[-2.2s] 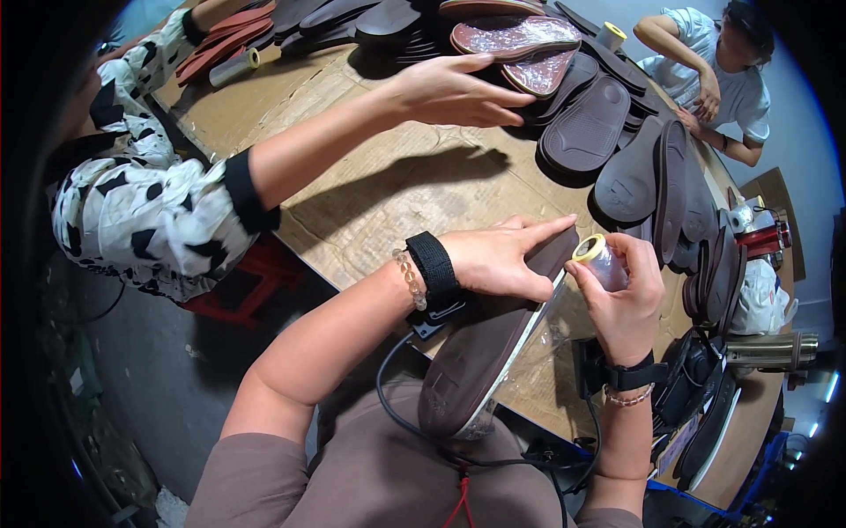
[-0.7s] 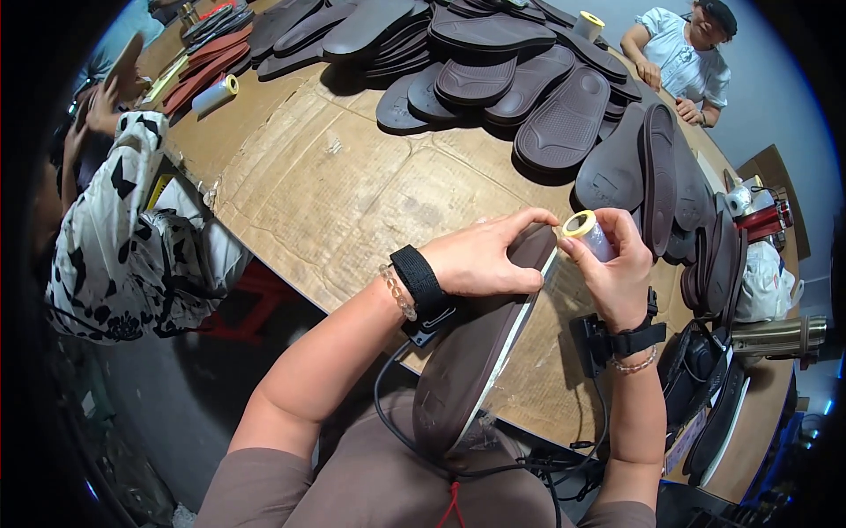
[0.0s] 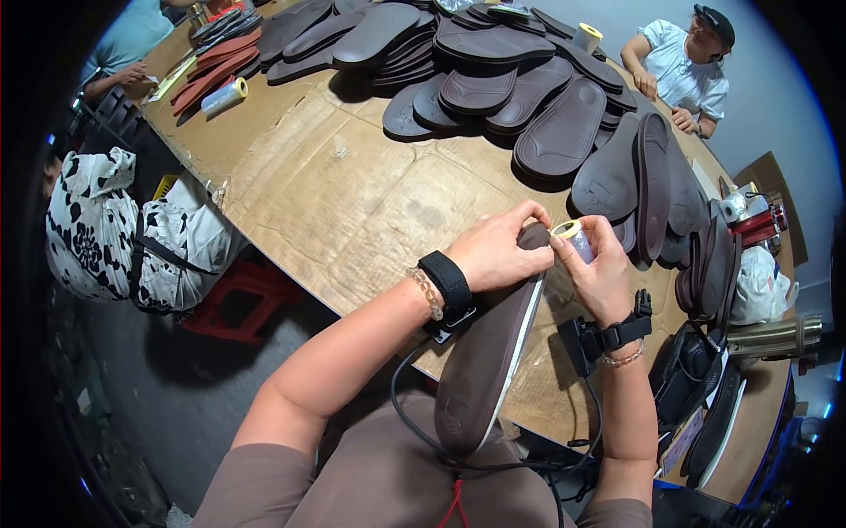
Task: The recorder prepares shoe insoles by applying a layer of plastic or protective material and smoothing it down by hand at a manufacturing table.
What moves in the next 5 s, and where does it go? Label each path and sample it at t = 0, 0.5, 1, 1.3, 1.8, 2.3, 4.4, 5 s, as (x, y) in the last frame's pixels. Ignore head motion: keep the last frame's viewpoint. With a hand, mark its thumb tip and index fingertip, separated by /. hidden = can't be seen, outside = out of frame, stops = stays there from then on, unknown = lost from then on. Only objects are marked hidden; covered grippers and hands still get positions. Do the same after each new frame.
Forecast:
brown insole with white edge: (492, 337) (508, 341) (507, 353) (502, 354) (580, 325) (595, 306) (514, 292) (515, 282)
clear plastic film roll with yellow core: (575, 242) (634, 281) (655, 276) (639, 271) (711, 326) (736, 369) (610, 385) (646, 399)
left hand: (542, 261)/(538, 222) (574, 312)/(590, 204) (546, 360)/(587, 243) (545, 361)/(584, 244) (569, 397)/(683, 257) (587, 376)/(662, 226) (530, 392)/(584, 293) (533, 387)/(590, 266)
right hand: (552, 238)/(573, 226) (614, 291)/(622, 238) (608, 288)/(660, 236) (600, 282)/(643, 236) (626, 344)/(717, 270) (658, 440)/(747, 298) (545, 437)/(616, 352) (562, 400)/(679, 357)

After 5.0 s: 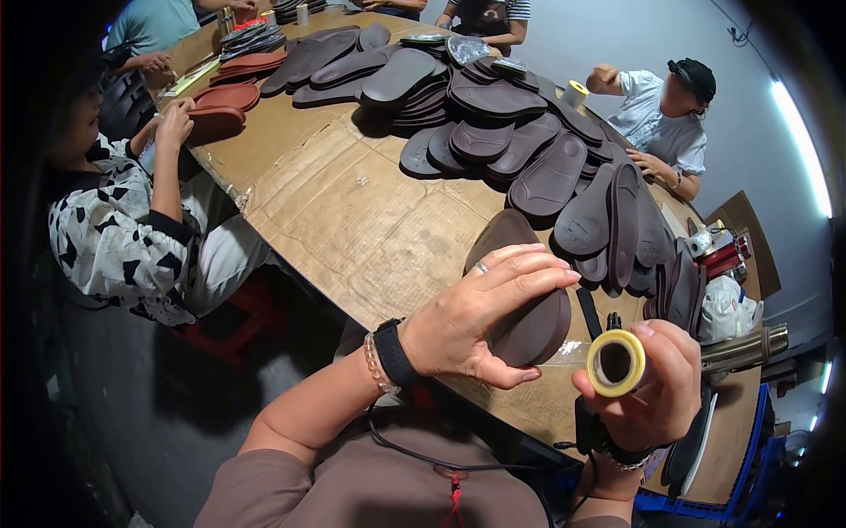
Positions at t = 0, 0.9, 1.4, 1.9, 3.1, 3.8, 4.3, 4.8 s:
brown insole with white edge: (518, 290) (538, 288) (562, 277) (552, 284) (489, 283) (485, 282) (492, 272) (492, 270)
clear plastic film roll with yellow core: (621, 363) (637, 305) (668, 308) (639, 295) (521, 356) (552, 328) (579, 314) (582, 301)
left hand: (531, 375)/(573, 277) (535, 349)/(599, 253) (548, 331)/(610, 250) (543, 351)/(609, 264) (475, 376)/(509, 317) (477, 370)/(514, 299) (477, 351)/(526, 276) (478, 349)/(529, 270)
right hand: (558, 375)/(641, 328) (588, 310)/(648, 277) (616, 304)/(681, 281) (596, 301)/(644, 275) (483, 379)/(522, 335) (508, 349)/(556, 300) (534, 331)/(589, 284) (537, 311)/(596, 270)

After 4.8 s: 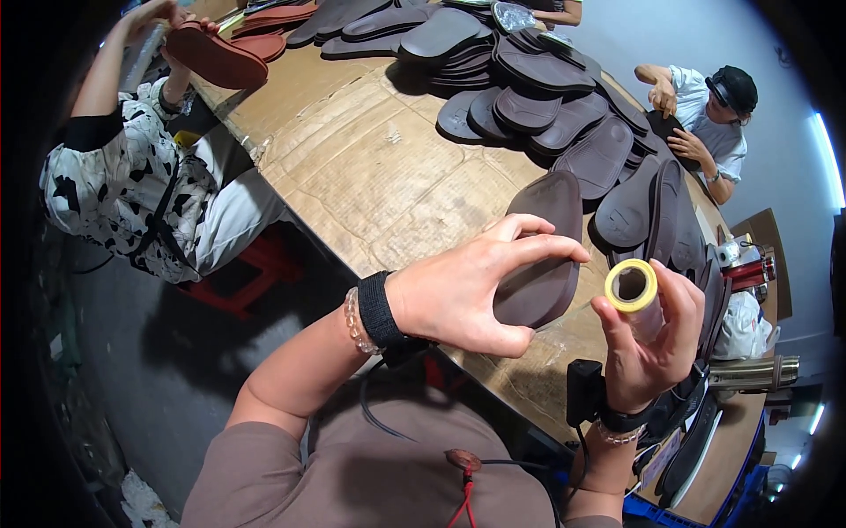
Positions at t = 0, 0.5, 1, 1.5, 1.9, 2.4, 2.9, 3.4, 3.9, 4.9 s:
brown insole with white edge: (542, 248) (540, 249) (523, 250) (519, 255) stops
clear plastic film roll with yellow core: (636, 296) (618, 287) (560, 309) (559, 303) (557, 291) (560, 292) (559, 293) (558, 296) (547, 302) (541, 309)
left hand: (515, 335)/(581, 253) (514, 339)/(580, 258) (507, 339)/(532, 294) (493, 344)/(519, 291) (492, 342)/(519, 288) (495, 339)/(521, 286) (495, 340)/(520, 286) (495, 341)/(520, 287) (487, 339)/(506, 266) (492, 320)/(495, 262)
right hand: (586, 301)/(655, 264) (576, 291)/(630, 253) (524, 324)/(565, 280) (523, 323)/(560, 284) (526, 300)/(565, 268) (530, 298)/(570, 266) (528, 298)/(567, 267) (526, 299)/(568, 269) (511, 308)/(555, 279) (518, 330)/(537, 280)

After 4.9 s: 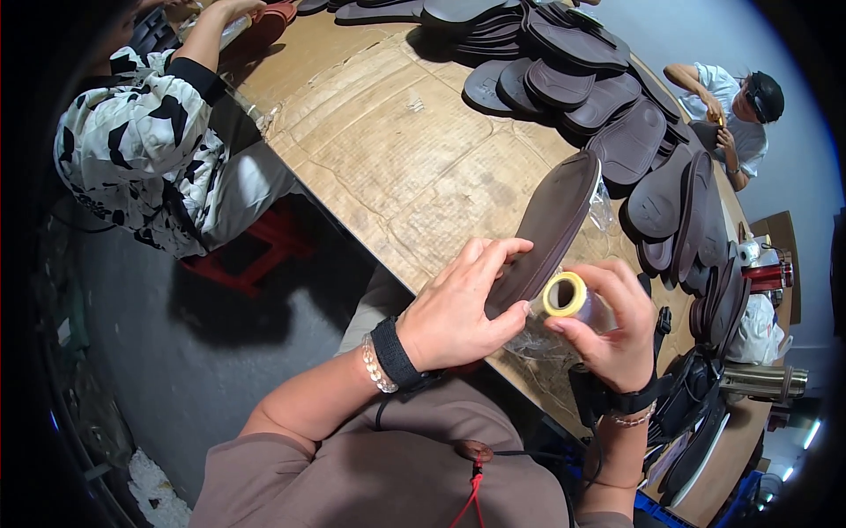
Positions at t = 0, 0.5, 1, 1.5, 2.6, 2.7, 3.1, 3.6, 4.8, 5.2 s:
clear plastic film roll with yellow core: (574, 300) (591, 266) (588, 270) (589, 275) (592, 266) (599, 266) (585, 263) (583, 264) (586, 253) (611, 237)
left hand: (519, 307)/(525, 244) (519, 308)/(527, 245) (538, 283)/(532, 213) (540, 292)/(538, 217) (574, 445)/(611, 280) (587, 432)/(618, 272) (560, 332)/(573, 172) (425, 322)/(462, 176) (543, 274)/(548, 201) (544, 278)/(549, 207)
right hand: (547, 320)/(572, 267) (560, 275)/(601, 239) (556, 278)/(599, 243) (551, 296)/(578, 252) (563, 272)/(593, 241) (568, 271)/(598, 240) (552, 268)/(585, 235) (552, 269)/(583, 238) (567, 274)/(591, 229) (587, 243)/(621, 213)

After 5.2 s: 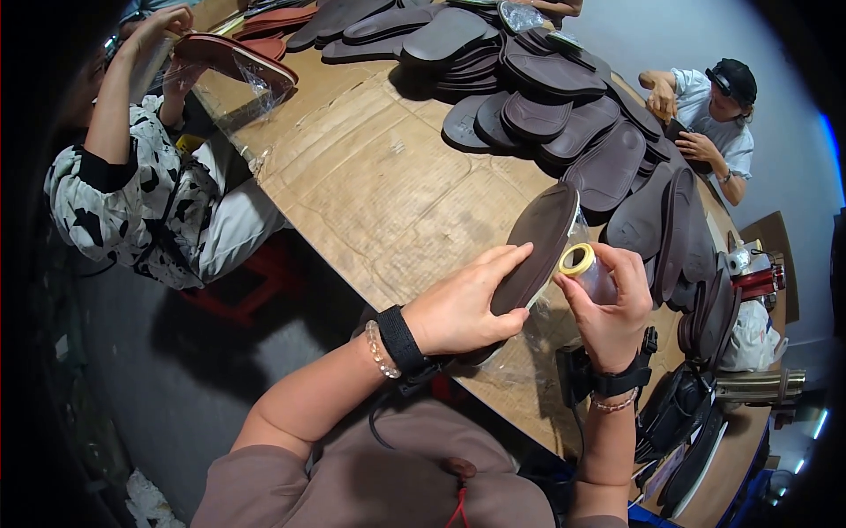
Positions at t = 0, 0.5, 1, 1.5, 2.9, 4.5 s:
brown insole with white edge: (526, 267) (523, 265) (521, 272) (521, 273) (519, 279) (511, 306)
clear plastic film roll with yellow core: (586, 271) (581, 270) (578, 270) (572, 266) (590, 248) (605, 259)
left hand: (521, 314)/(525, 244) (519, 314)/(524, 246) (533, 284)/(523, 209) (537, 280)/(525, 216) (556, 260)/(573, 189) (539, 295)/(576, 219)
right hand: (562, 278)/(594, 247) (557, 277)/(589, 245) (555, 274)/(588, 247) (563, 281)/(574, 246) (565, 251)/(596, 227) (578, 262)/(608, 237)

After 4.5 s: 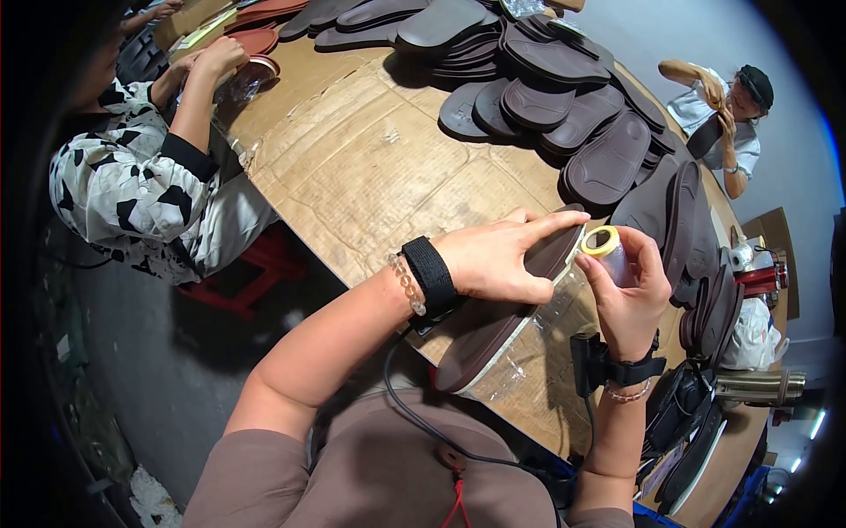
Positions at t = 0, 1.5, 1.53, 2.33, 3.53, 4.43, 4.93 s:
brown insole with white edge: (509, 301) (508, 301) (508, 302) (506, 302) (520, 311) (531, 309) (519, 307)
clear plastic film roll with yellow core: (608, 253) (604, 250) (604, 250) (603, 247) (650, 232) hidden hidden
left hand: (538, 290)/(578, 212) (560, 264)/(584, 214) (560, 264)/(584, 214) (563, 260)/(585, 215) (571, 259)/(580, 222) (561, 246)/(569, 203) (561, 244)/(572, 204)
right hand: (580, 256)/(611, 231) (581, 256)/(606, 224) (582, 254)/(607, 225) (582, 249)/(609, 220) (646, 204)/(648, 200) (674, 299)/(690, 282) (597, 219)/(580, 237)

